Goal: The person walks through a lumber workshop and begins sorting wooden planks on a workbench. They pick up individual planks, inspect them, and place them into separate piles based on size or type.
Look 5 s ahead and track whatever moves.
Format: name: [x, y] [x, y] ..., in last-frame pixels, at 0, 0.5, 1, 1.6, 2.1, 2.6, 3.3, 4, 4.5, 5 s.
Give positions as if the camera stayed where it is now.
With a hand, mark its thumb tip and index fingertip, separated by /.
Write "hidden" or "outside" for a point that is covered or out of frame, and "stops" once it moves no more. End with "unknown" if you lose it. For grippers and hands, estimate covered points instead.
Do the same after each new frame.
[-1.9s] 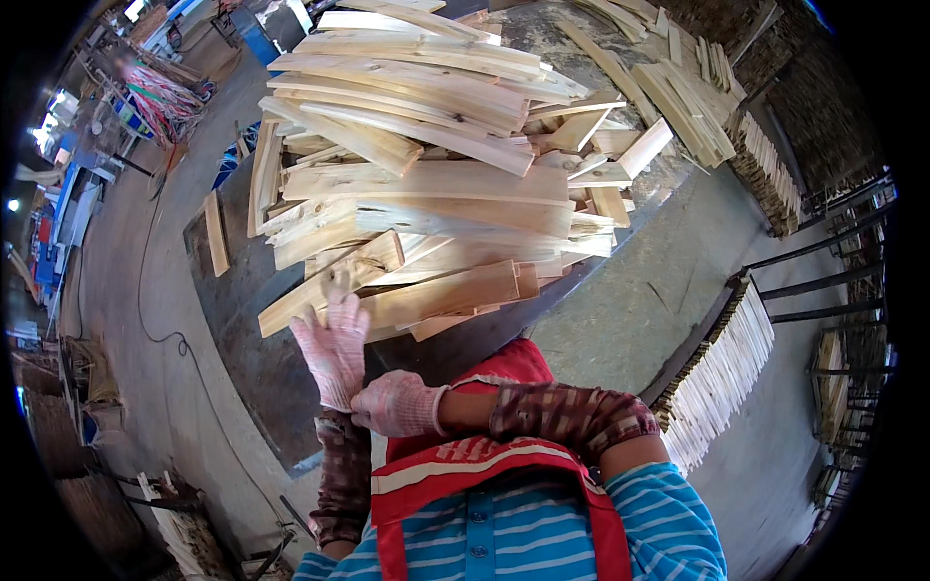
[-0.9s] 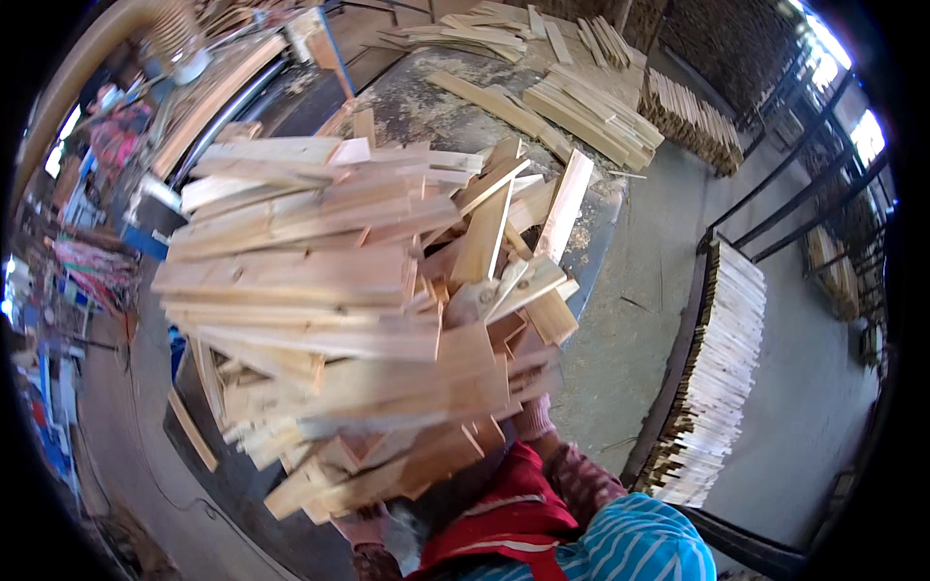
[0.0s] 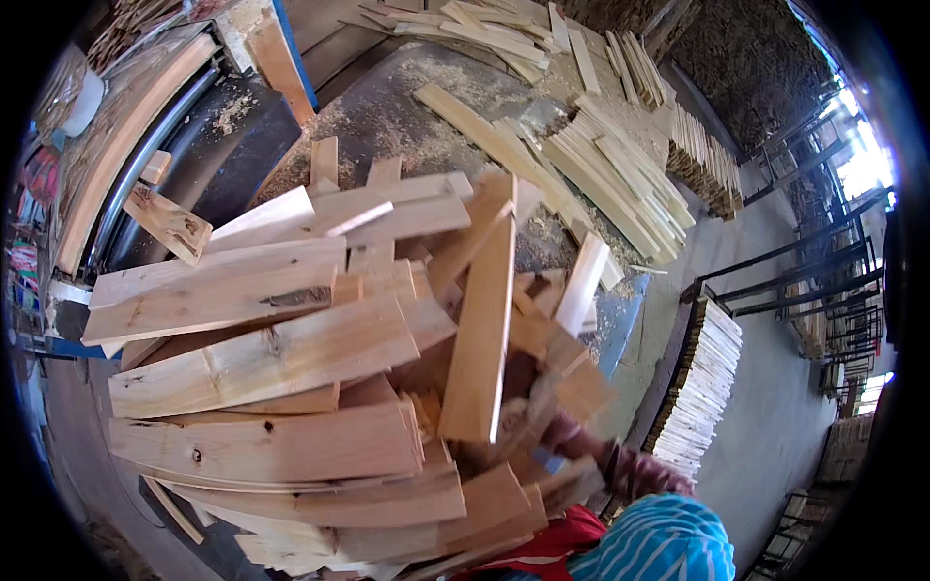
heap of loose wooden planks: [341, 378] [347, 376] [350, 362] [345, 333] [323, 336] stops
pale plank with a split end: [559, 196] [559, 196] [559, 196] [559, 196] [559, 196] [559, 196] [561, 177] [595, 141] [455, 234] [289, 396]
left hand: [375, 533]/[392, 515] [397, 559]/[410, 536] [383, 550]/[396, 532] [393, 452]/[408, 440] [420, 416]/[431, 410] [412, 448]/[420, 444] [383, 497]/[388, 489] [439, 473]/[390, 433] [578, 333]/[536, 274] [455, 536]/[371, 474]
right hand: [548, 380]/[513, 395] [574, 295]/[563, 293] [554, 381]/[541, 375] [538, 338]/[522, 336] [587, 241]/[601, 206] [608, 206]/[618, 172] [606, 226]/[610, 224] [631, 196]/[611, 197] [585, 234]/[596, 200] [641, 201]/[636, 191]

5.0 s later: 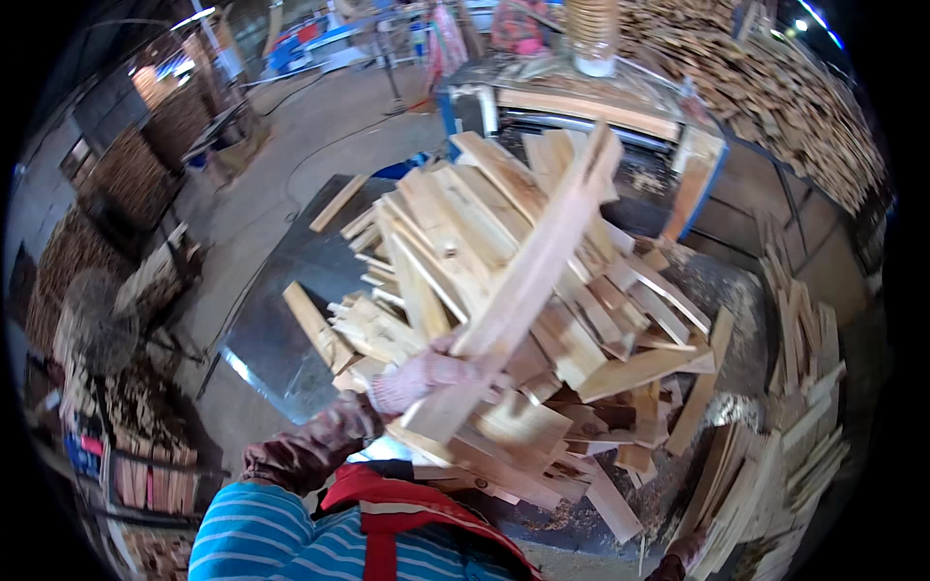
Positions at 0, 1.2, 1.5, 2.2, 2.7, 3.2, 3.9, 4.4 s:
pale plank with a split end: [516, 283] [355, 204] stops
narrow yellowish plank: hidden [389, 212] [400, 210] [337, 202] [342, 197] [548, 265] hidden hidden
left hand: [476, 376]/[498, 330] [342, 234]/[334, 218] [384, 264]/[375, 242] [312, 250]/[331, 251] [320, 272]/[337, 276] [338, 317]/[342, 319] [342, 280]/[338, 272] [369, 242]/[360, 226]
right hand: [704, 526]/[712, 518] [467, 416]/[482, 399] [424, 368]/[448, 334] [416, 343]/[443, 313] [330, 303]/[346, 288] [439, 392]/[466, 380] [515, 331]/[540, 283] [523, 329]/[554, 290]

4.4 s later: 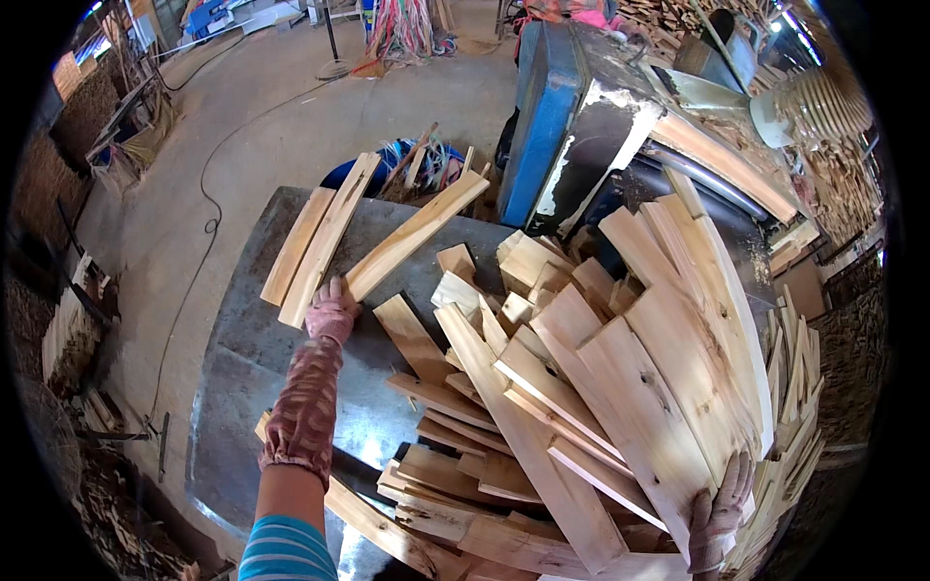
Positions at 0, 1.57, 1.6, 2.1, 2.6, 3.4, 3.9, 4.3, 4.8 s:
pale plank with a split end: [328, 240] [304, 268] stops
narrow plank with a brown streak: [416, 235] [302, 499] [296, 498] [259, 497] [248, 516] stops
plank with a dark bark crack: [618, 428] [603, 452] [603, 461] [560, 512] [395, 546] [298, 502] [296, 519] [299, 527] [271, 292]
tan plank with a dark knot: [360, 511] [360, 511] [360, 511] [360, 511] [360, 511] [352, 494] [387, 542] [372, 516] [367, 514]
left hand: [361, 308]/[341, 281] [318, 548]/[316, 550] [313, 551]/[311, 554] [289, 551]/[284, 552] [313, 525]/[288, 498] [309, 543]/[322, 530] [267, 516]/[314, 524] [290, 566]/[324, 553] [227, 332]/[231, 301]
right hand: [706, 496]/[737, 455] [585, 575]/[619, 528] outside/[603, 531] outside outside [425, 552]/[423, 518] [429, 575]/[399, 566] [397, 574]/[414, 549] [414, 566]/[415, 557]

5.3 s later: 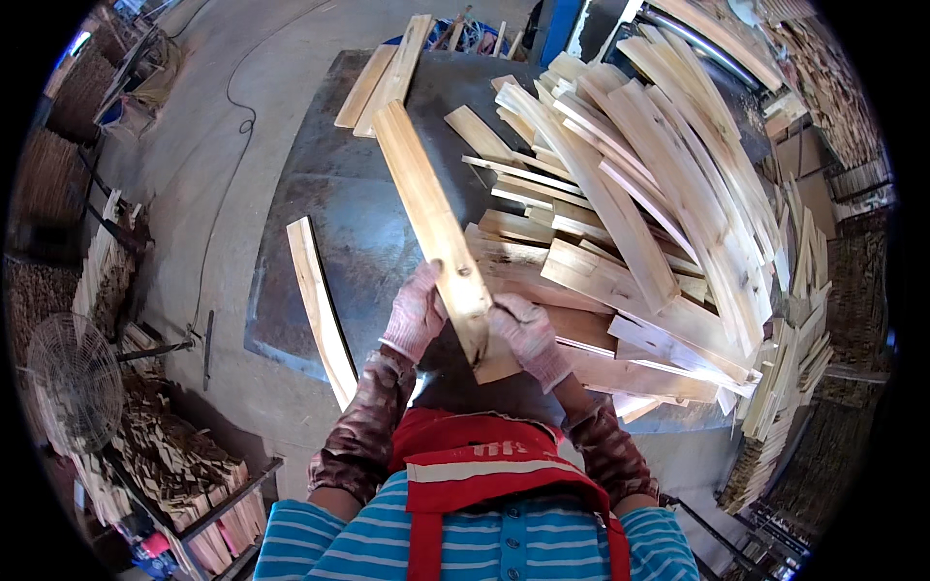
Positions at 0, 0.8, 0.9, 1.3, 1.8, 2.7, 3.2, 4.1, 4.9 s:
tan plank with a dark knot: [440, 235] [429, 309] [422, 311] [470, 348] [470, 348] [470, 348] [470, 348] [470, 348] hidden
long pale plank: [596, 193] [587, 203] [566, 200] [488, 250] [403, 70] [402, 99] stops
knotty yellowish plank: hidden hidden hidden [662, 216] [668, 222] [565, 282] [431, 302] [457, 305] hidden
pale plank with dark streaks: hidden hidden hidden hidden hidden hidden [648, 226] [591, 309] [413, 291]
plank with brown grain: hidden hidden hidden hidden hidden hidden [666, 131] [620, 188] [470, 196]
left hand: [432, 262]/[449, 257] [426, 339]/[440, 332] [424, 341]/[420, 330] [541, 320]/[550, 305] [410, 99]/[358, 86] [506, 299]/[567, 303] [447, 340]/[424, 327] [581, 313]/[580, 302] [425, 310]/[433, 292]
right hand: [493, 317]/[491, 307] [611, 312]/[648, 280] [586, 319]/[602, 299] [578, 369]/[608, 319] [678, 342]/[705, 310] [703, 264]/[719, 248] [647, 339]/[663, 311] [646, 308]/[672, 262] [505, 339]/[524, 288]

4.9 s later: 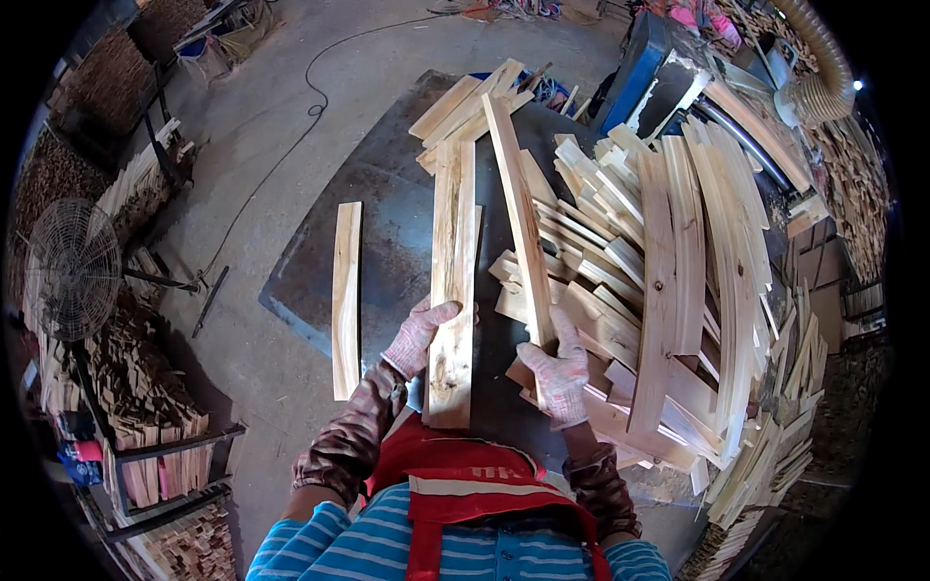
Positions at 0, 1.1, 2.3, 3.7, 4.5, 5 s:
pale plank with dark streaks: [453, 283] [460, 344] stops
plank with brown grain: [520, 225] [769, 406] [781, 333] stops
bundle of stacked planks: [744, 465] [744, 465] [736, 458] [764, 406] [727, 330] [758, 336]
wide planks with a cracked end: hidden hidden [750, 461] [791, 398] [769, 355] [736, 464]
left hand: [455, 307]/[465, 297] [715, 485]/[721, 461] [724, 455]/[716, 427] [772, 409]/[761, 396] [751, 315]/[746, 278] [788, 376]/[789, 342]
right hand: [520, 351]/[547, 314] [719, 493]/[749, 482] [746, 484]/[744, 484] [783, 444]/[781, 434] [767, 391]/[763, 380] [739, 470]/[744, 464]

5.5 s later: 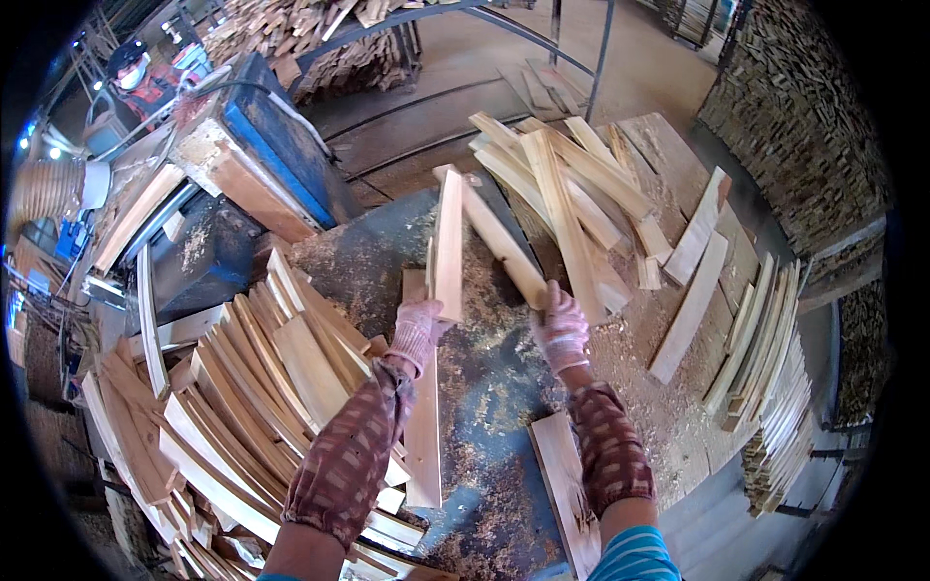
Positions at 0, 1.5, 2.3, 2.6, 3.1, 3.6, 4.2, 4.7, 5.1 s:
smooth cream plank: hidden [369, 413] outside hidden hidden [141, 551] [186, 533] [139, 529] [139, 529]
tan plank with small dark knots: hidden hidden hidden [166, 528] [166, 528] [162, 524] [170, 501] [152, 523] [135, 458]
left hand: [438, 301]/[440, 287] outside/[472, 574] outside outside outside/[174, 572] [157, 544]/[158, 535] [197, 535]/[201, 538] [162, 522]/[166, 509] [158, 497]/[162, 495]
right hand: [534, 311]/[555, 282] [420, 441]/[432, 403] outside outside [185, 579]/[172, 560] [187, 550]/[178, 534] [216, 562]/[201, 538] [177, 564]/[180, 552] [183, 543]/[172, 529]

